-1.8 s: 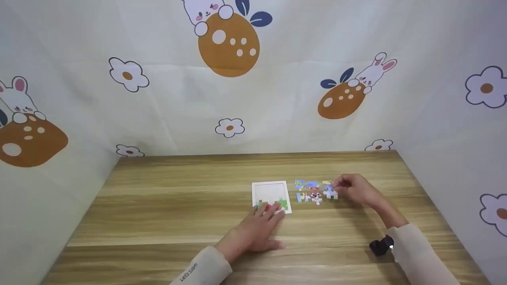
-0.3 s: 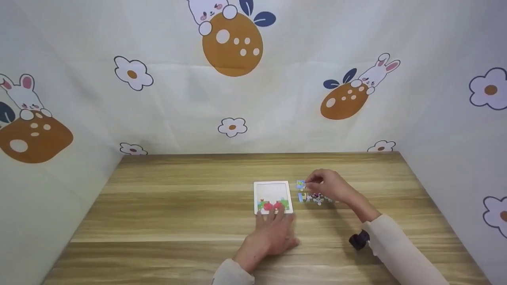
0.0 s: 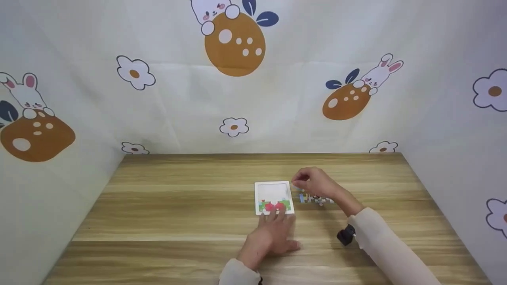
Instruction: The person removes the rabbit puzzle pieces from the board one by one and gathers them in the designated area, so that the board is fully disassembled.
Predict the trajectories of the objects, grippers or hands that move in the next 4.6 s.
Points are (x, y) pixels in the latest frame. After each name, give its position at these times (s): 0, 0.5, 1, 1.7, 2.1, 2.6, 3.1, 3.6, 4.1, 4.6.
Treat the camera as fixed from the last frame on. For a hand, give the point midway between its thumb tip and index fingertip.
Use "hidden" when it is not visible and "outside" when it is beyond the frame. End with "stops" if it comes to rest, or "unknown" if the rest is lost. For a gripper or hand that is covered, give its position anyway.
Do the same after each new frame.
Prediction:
green puzzle piece with small red patch: (263, 206) (263, 206) (263, 206) (263, 205) (266, 201) (289, 197) (305, 210) stops
right hand: (290, 186) (268, 195) (264, 200) (262, 201) (265, 196) (288, 193) (303, 206) (306, 214) (305, 210) (290, 198)

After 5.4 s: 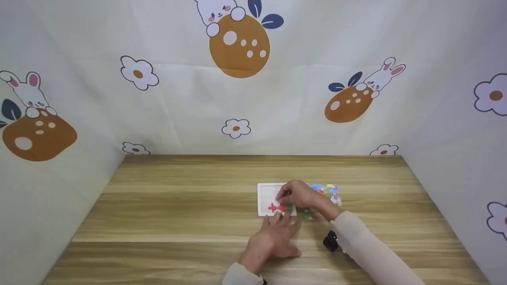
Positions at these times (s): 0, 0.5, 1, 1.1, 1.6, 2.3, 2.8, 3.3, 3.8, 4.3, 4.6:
red puzzle piece: (276, 208) (277, 208) (277, 207) (277, 206) (291, 199) (319, 211) (323, 214) stops
right hand: (276, 203) (277, 206) (278, 205) (279, 203) (293, 199) (321, 210) (324, 211) (318, 208) (297, 201) (286, 201) (285, 203)

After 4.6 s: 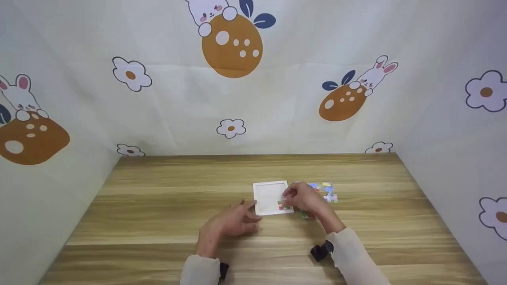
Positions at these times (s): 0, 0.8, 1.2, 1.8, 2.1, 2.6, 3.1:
green puzzle piece with red and yellow marks: (284, 205) (284, 204) (283, 205) (283, 204) (284, 201) (315, 201) (335, 210)
right hand: (281, 202) (282, 205) (282, 206) (280, 203) (283, 197) (312, 195) (332, 205)

